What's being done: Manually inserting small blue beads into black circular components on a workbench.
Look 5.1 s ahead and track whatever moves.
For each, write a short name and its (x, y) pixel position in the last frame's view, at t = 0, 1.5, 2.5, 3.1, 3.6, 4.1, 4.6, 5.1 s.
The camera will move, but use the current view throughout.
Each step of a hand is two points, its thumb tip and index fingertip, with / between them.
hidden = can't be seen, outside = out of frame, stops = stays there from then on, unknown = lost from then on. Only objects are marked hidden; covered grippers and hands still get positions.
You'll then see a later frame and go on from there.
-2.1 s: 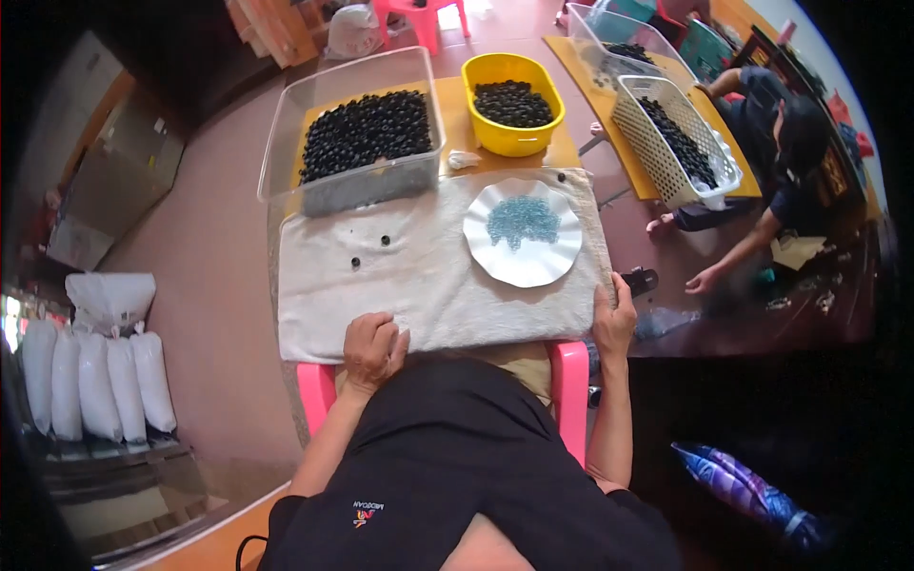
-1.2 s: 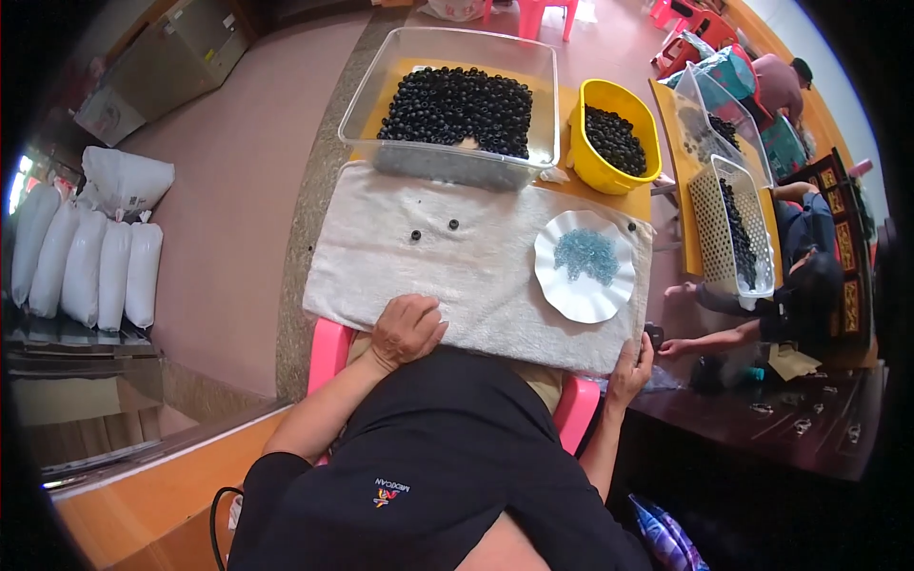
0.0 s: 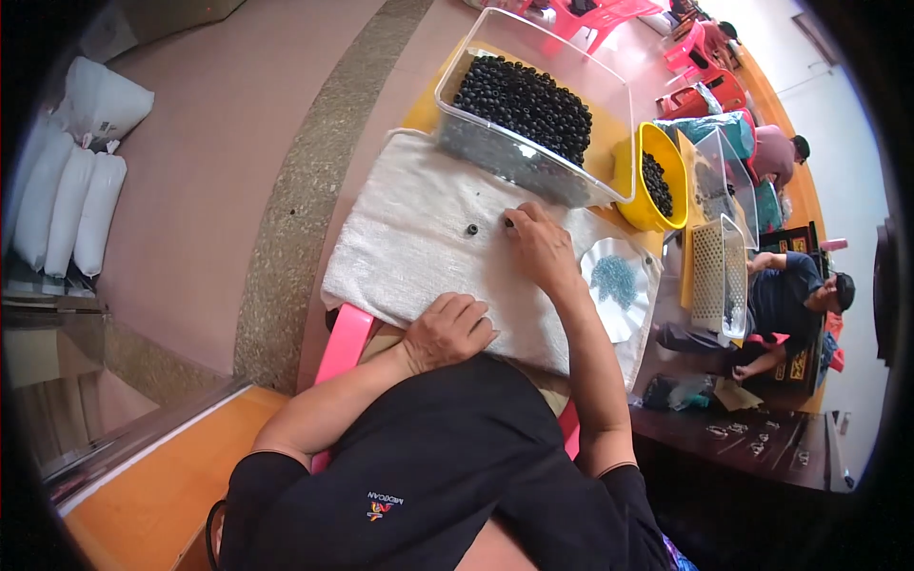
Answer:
black ring component: (471, 230) (551, 117) hidden hidden hidden hidden hidden hidden
handful of black ring components: hidden hidden hidden hidden (541, 91) (480, 210) (475, 227) (487, 233)
right hand: (516, 231)/(512, 218) (551, 127)/(552, 107) (490, 131)/(487, 103) (490, 133)/(500, 126) (524, 92)/(531, 87) (472, 214)/(484, 207) (473, 241)/(474, 215) (500, 239)/(504, 216)

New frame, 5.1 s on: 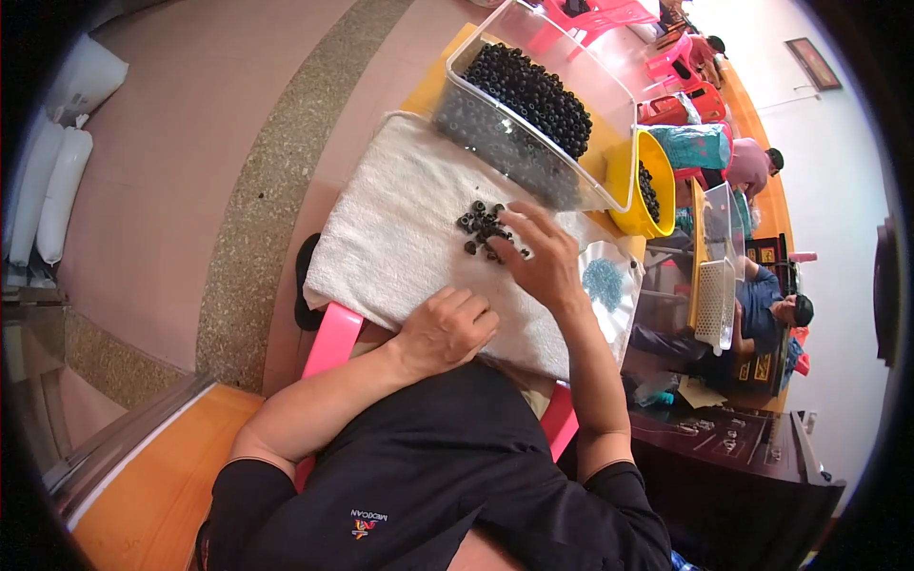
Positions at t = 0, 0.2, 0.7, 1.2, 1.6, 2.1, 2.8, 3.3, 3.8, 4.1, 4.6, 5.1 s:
handful of black ring components: hidden hidden hidden hidden hidden (523, 101) (501, 217) (476, 215) (470, 221) (479, 228) stops
left hand: (489, 331)/(482, 325) (487, 331)/(478, 326) (485, 331)/(479, 328) (482, 336)/(481, 330) (481, 332)/(481, 328) (484, 333)/(478, 331) (489, 327)/(484, 321) (489, 328)/(483, 321) (489, 329)/(482, 322) (489, 328)/(483, 323) (487, 327)/(480, 321) (479, 308)/(477, 300)
right hand: (501, 239)/(508, 215) (571, 194)/(577, 179) (521, 127)/(509, 120) (476, 116)/(480, 80) (476, 116)/(480, 104) (509, 98)/(525, 100) (495, 217)/(504, 206) (474, 223)/(482, 208) (473, 231)/(481, 218) (493, 219)/(499, 201) (510, 202)/(501, 185) (547, 254)/(540, 244)

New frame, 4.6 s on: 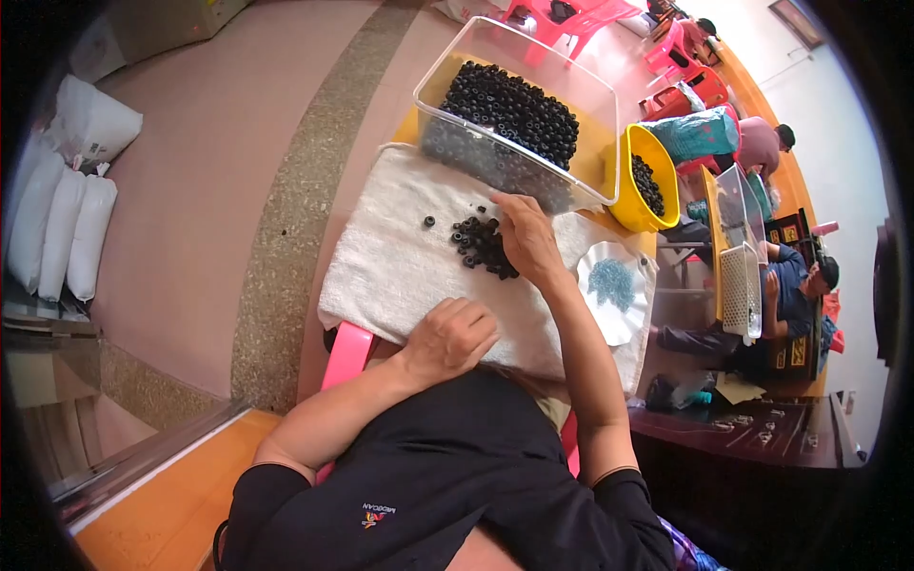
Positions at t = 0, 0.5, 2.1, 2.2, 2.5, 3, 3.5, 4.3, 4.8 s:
left hand: (494, 337)/(486, 332) (482, 319)/(479, 311) (496, 236)/(495, 229) (497, 236)/(495, 229) (495, 244)/(495, 233) (492, 257)/(493, 249) (488, 270)/(493, 262) (448, 340)/(456, 331) (458, 344)/(464, 337)
right hand: (507, 215)/(497, 200) (546, 261)/(537, 252) (551, 369)/(553, 364) (551, 370)/(553, 364) (554, 371)/(555, 364) (554, 372)/(555, 365) (579, 367)/(581, 359) (566, 375)/(569, 355) (574, 371)/(572, 354)

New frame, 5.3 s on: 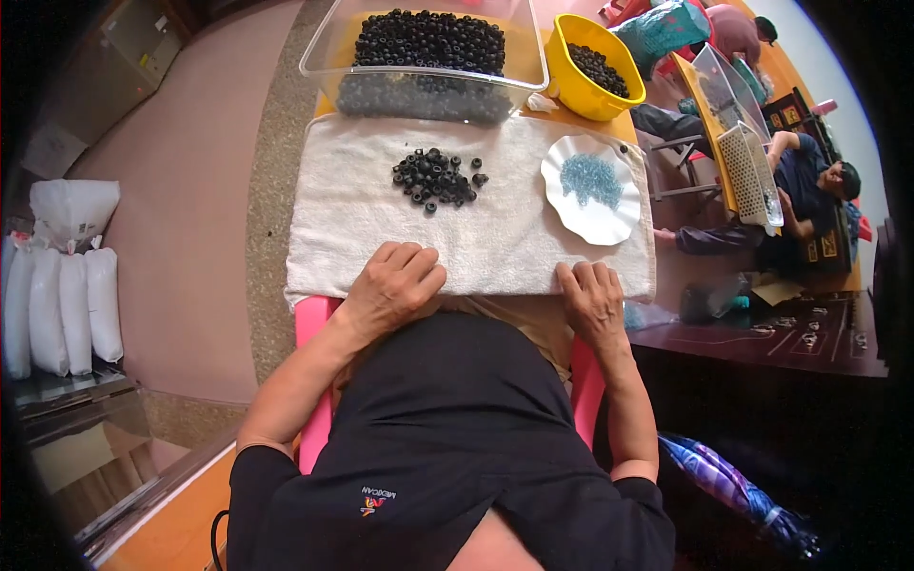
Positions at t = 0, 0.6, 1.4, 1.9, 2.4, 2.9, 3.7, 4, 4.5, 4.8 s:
left hand: (428, 282)/(431, 274) (420, 296)/(418, 280) (322, 225)/(301, 205) (317, 225)/(300, 205) (310, 219)/(295, 206) (383, 177)/(369, 163) (413, 180)/(406, 177) (422, 190)/(415, 186) (427, 196)/(420, 193) (429, 200)/(424, 196)
right hand: (573, 284)/(565, 270) (570, 294)/(568, 277) (638, 249)/(643, 253) (635, 256)/(636, 263) (650, 264)/(653, 262) (519, 213)/(519, 199) (499, 192)/(497, 180) (501, 190)/(488, 172) stops

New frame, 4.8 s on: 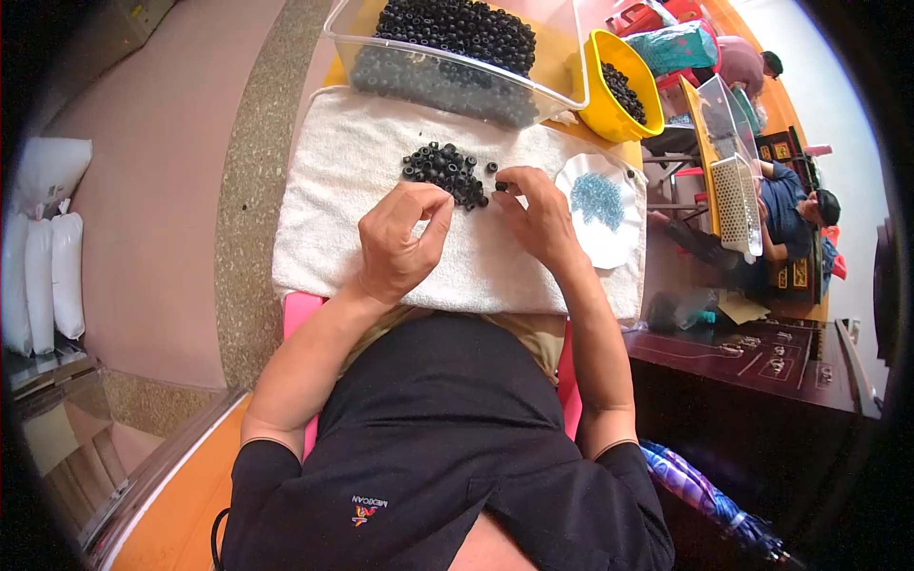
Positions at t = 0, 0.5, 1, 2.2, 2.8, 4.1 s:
small black circular component: (501, 186) (478, 208) (472, 219) (473, 226) (474, 229) (495, 249)
left hand: (445, 203)/(442, 198) (472, 218)/(466, 202) (470, 218)/(464, 213) (475, 236)/(473, 224) (477, 240)/(475, 226) (490, 253)/(491, 243)
right hand: (505, 196)/(501, 177) (482, 222)/(482, 202) (481, 232)/(472, 209) (592, 238)/(595, 228) (589, 225)/(588, 223) (506, 253)/(497, 254)

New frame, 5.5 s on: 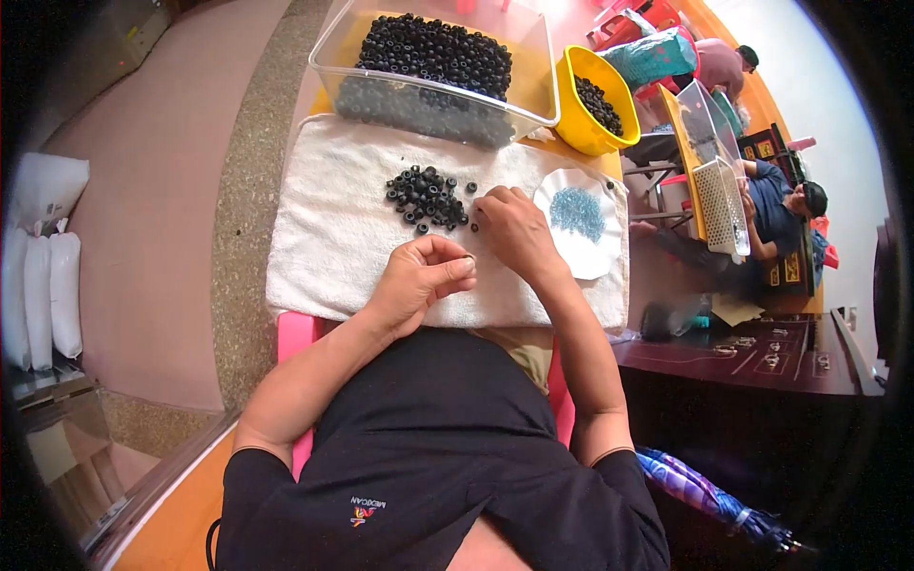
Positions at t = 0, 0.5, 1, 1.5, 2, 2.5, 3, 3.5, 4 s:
small black circular component: hidden (486, 236) (480, 256) (475, 264) (485, 265) (482, 272) (482, 277) (479, 276) (476, 266)
left hand: (464, 261)/(461, 254) (462, 260)/(459, 254) (469, 276)/(477, 254) (470, 275)/(477, 259) (469, 268)/(473, 259) (471, 276)/(477, 266) (475, 282)/(476, 272) (474, 281)/(471, 273) (470, 272)/(467, 265)
right hand: (491, 216)/(483, 208) (492, 244)/(486, 233) (486, 261)/(483, 255) (484, 266)/(478, 259) (492, 271)/(489, 263) (489, 278)/(487, 273) (488, 281)/(485, 278) (486, 282)/(483, 280) (488, 271)/(491, 261)

